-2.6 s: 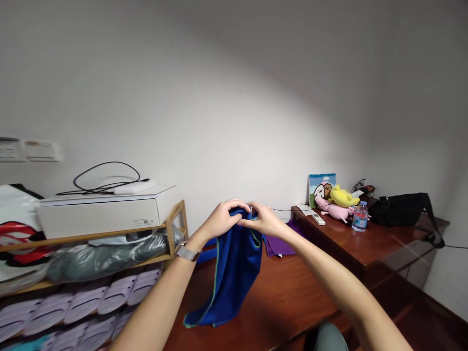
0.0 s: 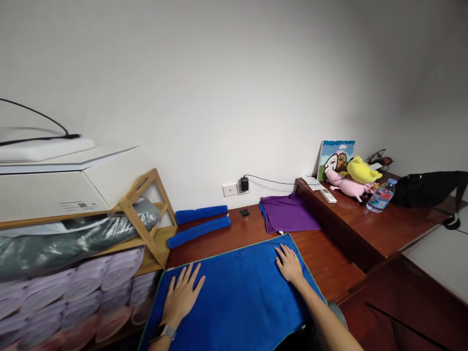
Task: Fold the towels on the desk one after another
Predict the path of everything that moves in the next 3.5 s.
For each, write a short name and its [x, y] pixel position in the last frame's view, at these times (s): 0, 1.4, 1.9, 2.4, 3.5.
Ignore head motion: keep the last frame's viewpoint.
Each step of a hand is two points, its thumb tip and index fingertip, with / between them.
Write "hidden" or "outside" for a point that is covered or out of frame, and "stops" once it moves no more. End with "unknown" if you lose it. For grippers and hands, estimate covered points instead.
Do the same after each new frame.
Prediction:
left hand: [202, 279]/[198, 263] [189, 277]/[186, 262] [192, 268]/[186, 257] [208, 270]/[204, 256] [198, 277]/[193, 264]
right hand: [277, 256]/[275, 246] [253, 252]/[253, 241] [285, 240]/[287, 231] [252, 254]/[252, 242] [265, 249]/[265, 238]

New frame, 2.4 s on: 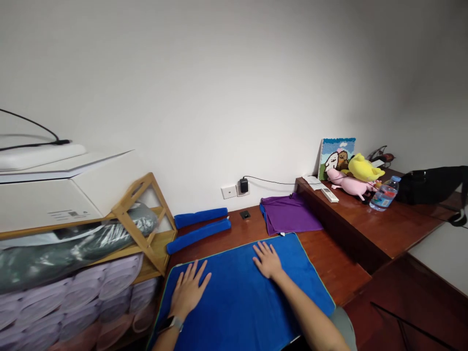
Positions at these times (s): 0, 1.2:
left hand: [209, 275]/[204, 261] [198, 283]/[193, 269]
right hand: [253, 257]/[253, 245] [266, 252]/[266, 241]

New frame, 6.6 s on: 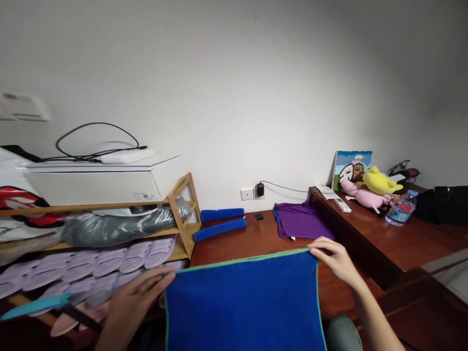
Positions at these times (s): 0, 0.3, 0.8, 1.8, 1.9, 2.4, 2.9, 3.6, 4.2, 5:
blue towel with green trim: [243, 307] [244, 291] [244, 278] [249, 285] stops
left hand: [181, 267]/[176, 265] [212, 253]/[209, 256] [213, 247]/[215, 247] [242, 269]/[241, 256] [236, 274]/[235, 260] [243, 304]/[243, 285] [226, 323]/[223, 303] [226, 307]/[222, 287] [222, 268]/[219, 256] [227, 263]/[224, 251]
right hand: [311, 250]/[307, 248] [274, 242]/[276, 246] [275, 236]/[273, 236] [249, 262]/[251, 251] [256, 263]/[258, 252] [250, 292]/[251, 275] [277, 293]/[283, 277] [269, 287]/[272, 272] [273, 253]/[275, 243] [270, 250]/[272, 240]

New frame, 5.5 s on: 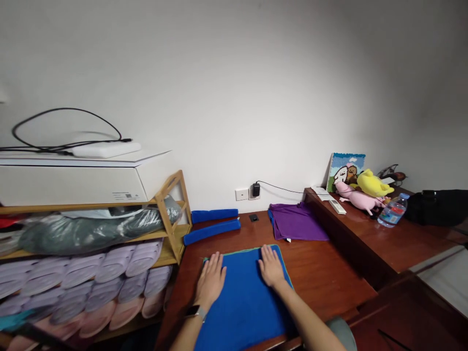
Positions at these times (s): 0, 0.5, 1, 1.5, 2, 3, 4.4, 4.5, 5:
left hand: [226, 267]/[223, 254] [219, 271]/[214, 258] [220, 270]/[215, 257] [227, 267]/[223, 255] [233, 273]/[233, 259] [228, 317]/[226, 293] [228, 325]/[223, 301] [228, 324]/[223, 301] [237, 267]/[237, 256]
right hand: [258, 259]/[260, 247] [268, 255]/[270, 245] [269, 255]/[271, 244] [253, 258]/[254, 246] [252, 263]/[254, 250] [254, 297]/[255, 279] [283, 296]/[290, 280] [281, 298]/[289, 281] [241, 264]/[243, 252]

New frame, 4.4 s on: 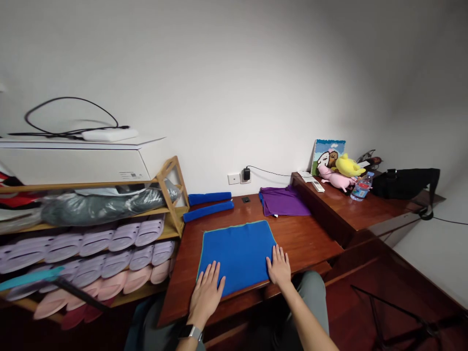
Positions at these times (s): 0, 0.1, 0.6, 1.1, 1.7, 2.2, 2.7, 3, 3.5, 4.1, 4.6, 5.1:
left hand: [223, 279]/[219, 263] [223, 278]/[219, 264] [230, 239]/[230, 231] [227, 239]/[225, 229] [226, 238]/[225, 229] [227, 238]/[225, 228] [219, 240]/[220, 232] [209, 253]/[209, 243] [210, 249]/[210, 239] [210, 248]/[210, 237] stops
right hand: [268, 258]/[275, 247] [267, 258]/[274, 247] [233, 236]/[235, 227] [257, 225]/[260, 218] [250, 227]/[252, 219] [252, 230]/[254, 222] [250, 229]/[253, 221] [236, 244]/[238, 234] [216, 240]/[220, 230] [262, 229]/[264, 221] [258, 229]/[260, 221] [258, 232]/[259, 224]

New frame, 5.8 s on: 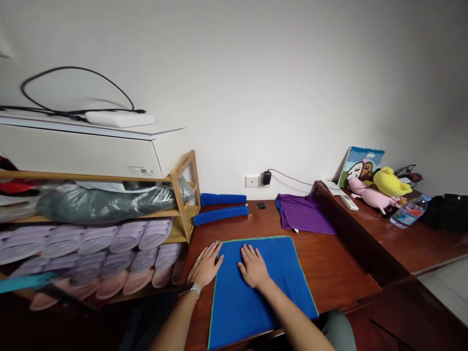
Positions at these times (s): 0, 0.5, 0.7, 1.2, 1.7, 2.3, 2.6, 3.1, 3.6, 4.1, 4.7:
left hand: [222, 255]/[223, 242] [222, 254]/[222, 242] [221, 253]/[222, 242] [231, 280]/[234, 263] [232, 279]/[233, 268] [240, 300]/[240, 277] [240, 300]/[241, 278] [241, 300]/[241, 277] [247, 276]/[248, 260] [236, 261]/[232, 246] [236, 260]/[231, 246]
right hand: [241, 261]/[243, 246] [284, 255]/[285, 244] [273, 261]/[273, 248] [268, 274]/[269, 259] [282, 275]/[283, 259] [286, 279]/[288, 263] [289, 279]/[291, 263] [289, 279]/[291, 264] [267, 268]/[267, 254] [276, 249]/[278, 238] [277, 248]/[280, 238]

